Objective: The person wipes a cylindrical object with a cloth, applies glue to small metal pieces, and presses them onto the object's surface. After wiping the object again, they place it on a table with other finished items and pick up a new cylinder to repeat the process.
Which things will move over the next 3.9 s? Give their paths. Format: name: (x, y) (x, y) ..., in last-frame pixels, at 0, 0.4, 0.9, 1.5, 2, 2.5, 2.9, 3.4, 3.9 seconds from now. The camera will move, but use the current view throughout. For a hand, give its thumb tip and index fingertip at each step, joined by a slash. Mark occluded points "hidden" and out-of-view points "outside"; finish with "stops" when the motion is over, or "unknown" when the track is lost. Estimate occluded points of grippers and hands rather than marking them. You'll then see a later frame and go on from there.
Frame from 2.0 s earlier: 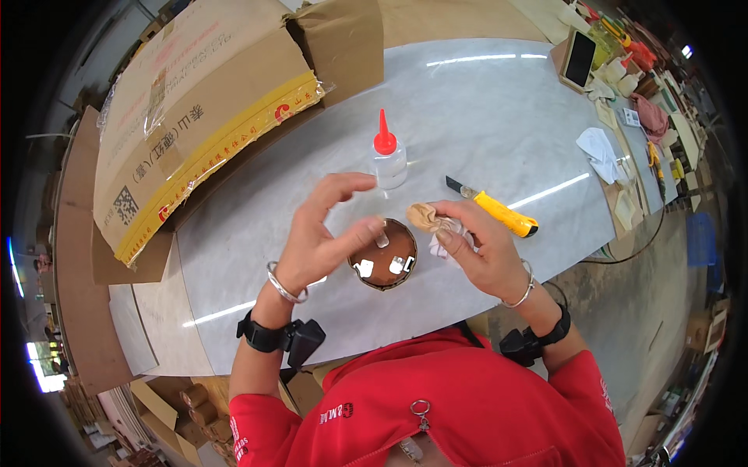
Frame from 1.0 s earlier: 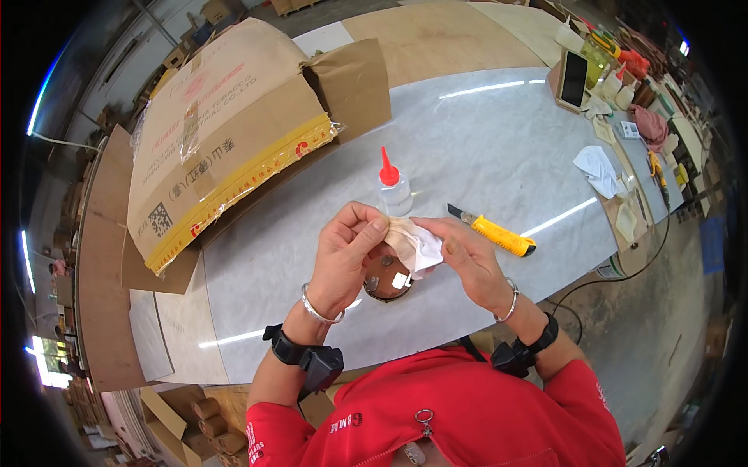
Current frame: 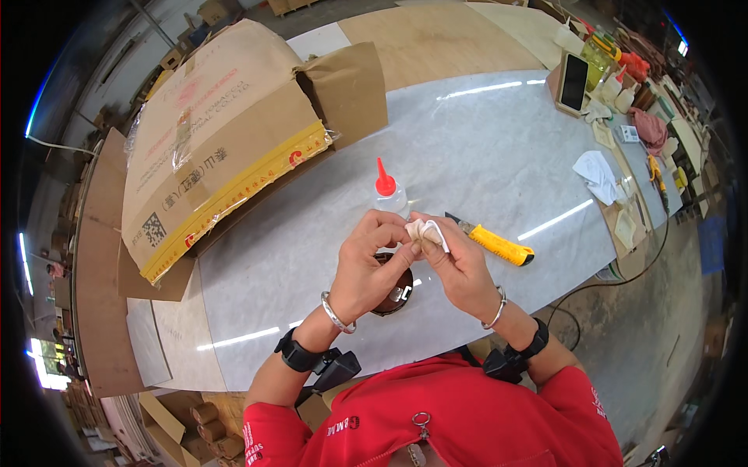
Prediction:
small stained white cloth: (425, 233) (448, 222) (451, 249) (446, 226) (442, 234) (440, 238) (437, 239) (445, 227) (423, 252)
clear squeeze bottle with red nozzle: (390, 197) (390, 197) (391, 198) (362, 206) (361, 198) (363, 198) (361, 199) (374, 200) (376, 199)
left hand: (414, 247)/(410, 237) (365, 210)/(348, 183) (404, 224)/(387, 182) (345, 224)/(349, 182) (334, 206)/(349, 173) (328, 205)/(351, 170) (324, 206)/(350, 170) (363, 217)/(363, 176) (370, 246)/(345, 200)
right hand: (424, 243)/(414, 218) (449, 219)/(441, 196) (443, 268)/(441, 251) (450, 221)/(440, 222) (449, 226)/(435, 223) (447, 231)/(432, 227) (446, 233)/(429, 230) (453, 221)/(439, 217) (422, 259)/(417, 248)

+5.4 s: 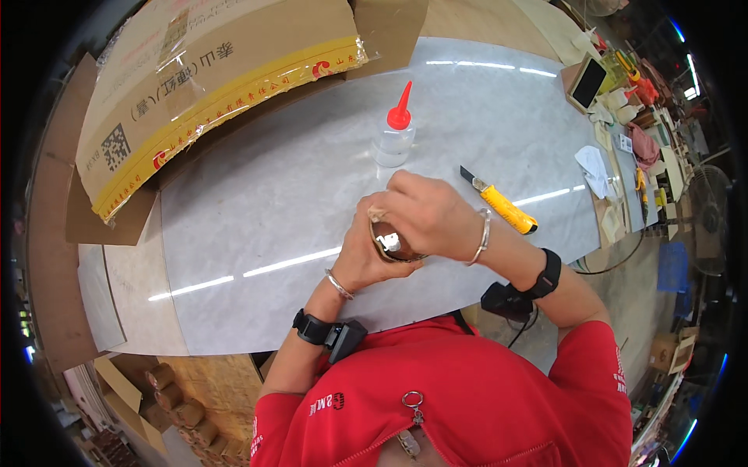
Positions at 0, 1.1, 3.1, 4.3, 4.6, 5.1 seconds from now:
small stained white cloth: (376, 214) (421, 245) (391, 247) (458, 220) (396, 231) (322, 258)
paper-wrapped brown cylinder with metal clips: (395, 233) (405, 228) (406, 226) (398, 231) (264, 313) (199, 395)
left hand: (418, 265)/(390, 195) (419, 267)/(392, 194) (417, 265)/(391, 195) (410, 260)/(360, 209) (306, 311)/(245, 295) (205, 379)/(203, 395)
right hand: (397, 226)/(383, 213) (438, 254)/(427, 251) (412, 249)/(399, 240) (452, 221)/(447, 220) (393, 229)/(392, 230) (315, 260)/(322, 256)

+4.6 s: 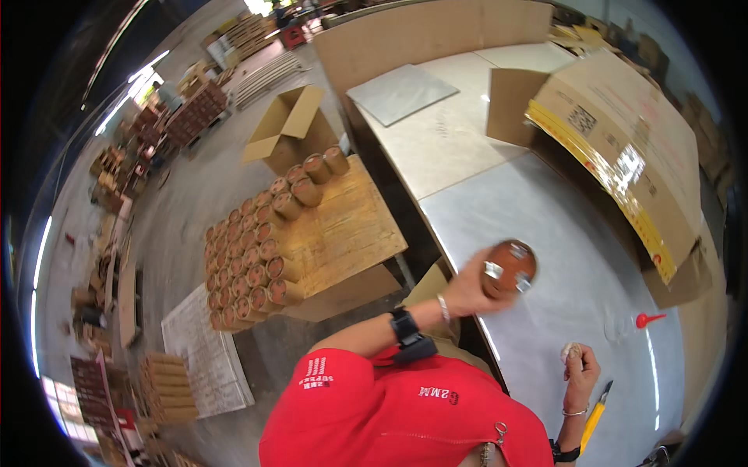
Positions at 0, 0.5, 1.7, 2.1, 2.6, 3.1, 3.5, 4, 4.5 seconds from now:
small stained white cloth: (570, 353) (543, 305) (551, 336) (550, 402) (567, 409) stops
paper-wrapped brown cylinder with metal clips: (508, 271) (348, 203) hidden hidden hidden hidden hidden hidden hidden
large cardboard box with yellow tape: (625, 158) (625, 158) (625, 158) (625, 160) (638, 166) (615, 169) stops
left hand: (509, 304)/(499, 249) (364, 208)/(340, 205) (380, 157)/(381, 154) (595, 184)/(597, 177) (617, 115)/(619, 107) unknown
right hand: (573, 350)/(569, 350) (542, 300)/(542, 305) (550, 331)/(551, 334) (550, 398)/(549, 396) (564, 408)/(565, 406) (573, 411)/(574, 412) (564, 409)/(566, 409) stops

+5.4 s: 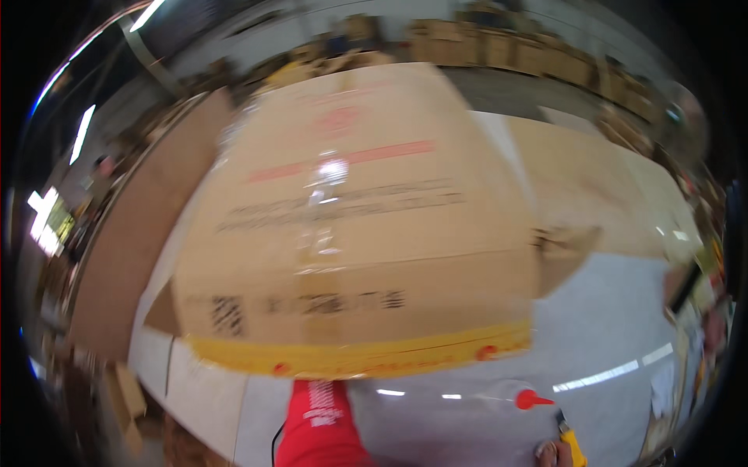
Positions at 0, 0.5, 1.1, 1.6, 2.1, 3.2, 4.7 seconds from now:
small stained white cloth: (545, 451) hidden hidden hidden hidden hidden (537, 435)
paper-wrapped brown cylinder with center hole and streak: hidden hidden hidden hidden hidden (446, 409) (451, 462)
paper-wrapped brown cylinder with center hole: hidden hidden hidden hidden hidden (362, 404) (331, 408)
right hand: (535, 451)/(538, 447) (556, 440)/(555, 443) (557, 436)/(554, 437) (558, 440)/(555, 440) (558, 414)/(559, 413) (554, 390)/(550, 391) (538, 435)/(541, 428)

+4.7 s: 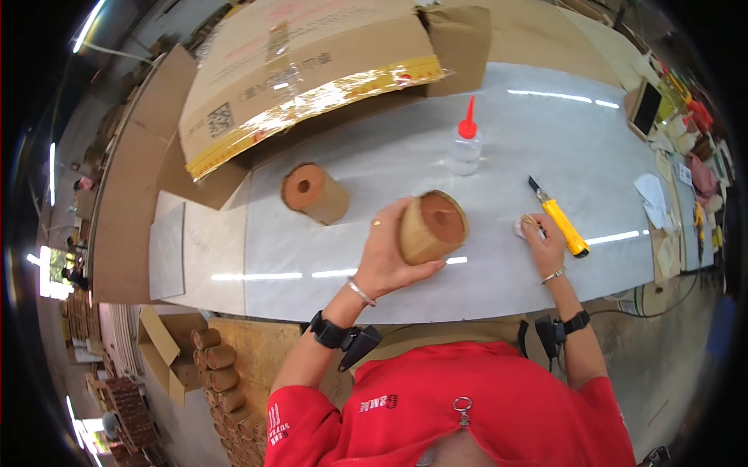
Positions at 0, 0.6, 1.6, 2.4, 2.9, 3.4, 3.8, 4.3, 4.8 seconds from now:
small stained white cloth: (526, 226) (528, 230) (401, 256) (440, 240) (408, 262) (449, 248) (413, 228) (421, 225) (434, 218)
paper-wrapped brown cylinder with center hole and streak: (431, 228) (415, 242) (428, 241) (433, 242) stops
left hand: (438, 266)/(420, 205) (433, 280)/(394, 204) (445, 277)/(415, 217) (451, 274)/(419, 217) stops
right hand: (526, 225)/(528, 220) (527, 228)/(528, 223) (417, 261)/(405, 253) (447, 242)/(454, 239) (419, 272)/(416, 262) (458, 254)/(457, 247) (420, 233)/(418, 226) (432, 230)/(430, 222) (447, 223)/(446, 214)

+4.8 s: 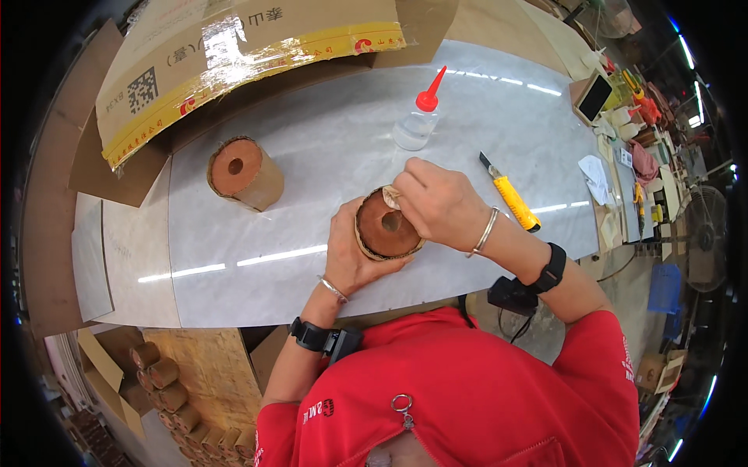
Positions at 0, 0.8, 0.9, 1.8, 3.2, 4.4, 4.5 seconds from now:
small stained white cloth: (392, 196) (439, 226) (439, 227) (423, 238) (422, 231) (375, 213) (384, 206)
right hand: (405, 201)/(406, 192) (443, 236)/(418, 220) (442, 239)/(418, 226) (430, 238)/(418, 226) (428, 233)/(435, 229) (381, 231)/(381, 224) (394, 212)/(394, 204)

